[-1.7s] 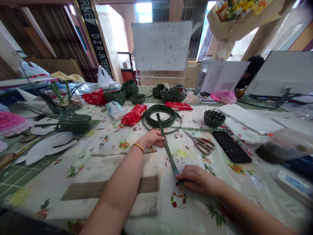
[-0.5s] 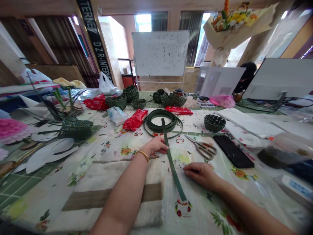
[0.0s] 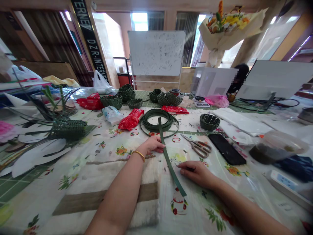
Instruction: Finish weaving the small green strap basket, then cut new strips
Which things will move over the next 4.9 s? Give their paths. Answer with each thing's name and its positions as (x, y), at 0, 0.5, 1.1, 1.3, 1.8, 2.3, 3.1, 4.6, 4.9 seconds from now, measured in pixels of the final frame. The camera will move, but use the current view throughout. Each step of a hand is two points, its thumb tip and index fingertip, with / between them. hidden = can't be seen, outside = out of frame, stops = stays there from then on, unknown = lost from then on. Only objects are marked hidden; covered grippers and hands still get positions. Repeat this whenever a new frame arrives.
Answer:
green strap strip: (166, 155) (166, 157) (166, 157) (168, 155) (170, 145) (159, 132) (136, 121) (135, 116) (134, 116)
scissors: (197, 146) (197, 146) (197, 146) (197, 146) (197, 146) (195, 144) (190, 156) (189, 166) (189, 166)
left hand: (168, 148)/(166, 145) (168, 147)/(164, 145) (167, 147)/(164, 145) (168, 147)/(165, 145) (180, 159)/(178, 164) (171, 153)/(170, 154) (160, 137)/(158, 141) stops
right hand: (182, 172)/(177, 169) (181, 183)/(173, 175) (178, 194)/(168, 186) (179, 189)/(169, 186) (185, 168)/(177, 166) (198, 149)/(197, 146) (191, 166)/(185, 155) (188, 176)/(180, 166) (187, 177)/(179, 166)

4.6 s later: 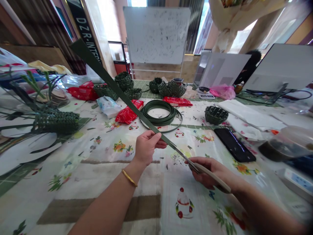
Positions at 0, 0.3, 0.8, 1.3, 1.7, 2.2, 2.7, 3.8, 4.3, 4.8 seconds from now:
green strap strip: (133, 108) (132, 107) (128, 107) (125, 106) (124, 111) (132, 112) (142, 114) (147, 117) (146, 118) (145, 124)
right hand: (197, 179)/(186, 165) (195, 179)/(184, 164) (193, 179)/(182, 164) (193, 177)/(182, 164) (193, 176)/(186, 162) (191, 175)/(184, 163) (190, 174)/(182, 168) (188, 174)/(184, 171) (187, 176)/(183, 170) (190, 175)/(185, 168)

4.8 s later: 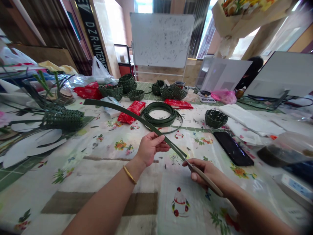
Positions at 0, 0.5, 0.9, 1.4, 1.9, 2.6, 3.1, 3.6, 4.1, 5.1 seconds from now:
green strap strip: (146, 123) (151, 126) (157, 132) (155, 130) (159, 133) (157, 133) (161, 136) (160, 136) (163, 139) (167, 142)
scissors: (197, 170) (199, 172) (198, 172) (197, 174) (198, 173) (198, 173) (200, 173) stops
left hand: (166, 136)/(163, 139) (169, 141)/(168, 143) (168, 142)/(167, 144) (170, 141)/(168, 144) (171, 142)/(169, 145) (168, 138)/(165, 140) (171, 141)/(169, 143) (168, 139)/(167, 140) (171, 141)/(170, 143) (171, 141)/(170, 143)
right hand: (187, 174)/(183, 168) (187, 176)/(186, 175) (185, 176)/(185, 175) (186, 180)/(188, 173) (184, 177)/(187, 177) (186, 176)/(189, 174) (187, 176)/(187, 175) (188, 175)/(191, 174) (189, 176)/(188, 173) (189, 175)/(188, 171)

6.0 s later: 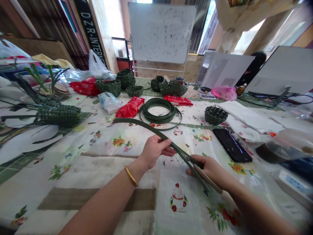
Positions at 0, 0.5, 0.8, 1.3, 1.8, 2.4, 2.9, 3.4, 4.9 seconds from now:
green strap strip: (169, 142) (169, 141) (171, 142) (175, 147) (177, 150) (179, 151) (177, 150) (183, 158) (188, 163)
left hand: (173, 140)/(172, 142) (167, 135)/(166, 137) (169, 135)/(166, 138) (169, 136)/(167, 139) (171, 138)/(170, 140) (172, 139)/(171, 141) (165, 134)/(163, 133) (171, 137)/(169, 138) (174, 139)/(173, 142)
right hand: (187, 172)/(186, 168) (187, 170)/(188, 169) (188, 174)/(188, 169) (186, 173)/(189, 174) (185, 176)/(191, 174) (185, 173)/(192, 175) (185, 177)/(191, 173) stops

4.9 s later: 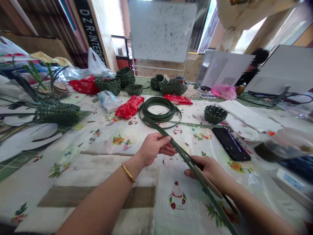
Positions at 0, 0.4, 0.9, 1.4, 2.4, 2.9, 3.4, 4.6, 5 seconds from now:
green strap strip: (187, 161) (186, 163) (190, 168) (193, 170) (190, 173) (196, 179) (194, 180) (192, 182) (192, 183)
scissors: (200, 172) (197, 170) (197, 171) (198, 169) (198, 168) (196, 168) (196, 166) (193, 160) (189, 156)
left hand: (173, 138)/(172, 140) (166, 131)/(164, 134) (171, 136)/(170, 139) (167, 131)/(165, 134) (169, 134)/(167, 135) (175, 138)/(172, 141) (170, 135)/(169, 139) (168, 139)/(171, 143) (170, 142)/(174, 145)
right hand: (185, 172)/(188, 172) (186, 173)/(187, 167) (185, 171)/(191, 172) (188, 169)/(188, 166) (190, 168)/(186, 164) (186, 170)/(184, 161) (189, 166)/(183, 160) (188, 162)/(185, 154) (183, 164)/(183, 151)

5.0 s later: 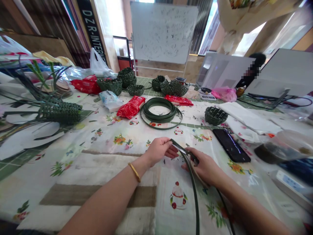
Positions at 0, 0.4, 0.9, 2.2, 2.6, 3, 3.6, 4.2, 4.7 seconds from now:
green strap strip: (193, 183) (197, 183) (195, 186) (187, 160) (187, 158) (180, 155) (168, 141) (178, 163) (184, 170)
narrow green strap strip: hidden hidden (234, 209) (234, 209) (234, 209) (234, 209) (234, 209) (215, 199) (212, 186)
scissors: (190, 157) (190, 156) (190, 153) (226, 137) (224, 139) (217, 133) (207, 142) (215, 143) (215, 143)
left hand: (172, 142)/(176, 146) (174, 143)/(176, 147) (173, 144)/(175, 149) (161, 135)/(161, 134) (185, 165)/(189, 160) (186, 186)/(182, 179) (177, 144)/(173, 140) (184, 155)/(184, 165) (188, 176)/(189, 186)
right hand: (184, 164)/(184, 152) (188, 161)/(184, 153) (188, 159)/(187, 150) (218, 134)/(222, 126) (220, 136)/(218, 129) (223, 136)/(212, 130) (208, 145)/(210, 141) (190, 154)/(191, 151) (197, 147)/(194, 146)

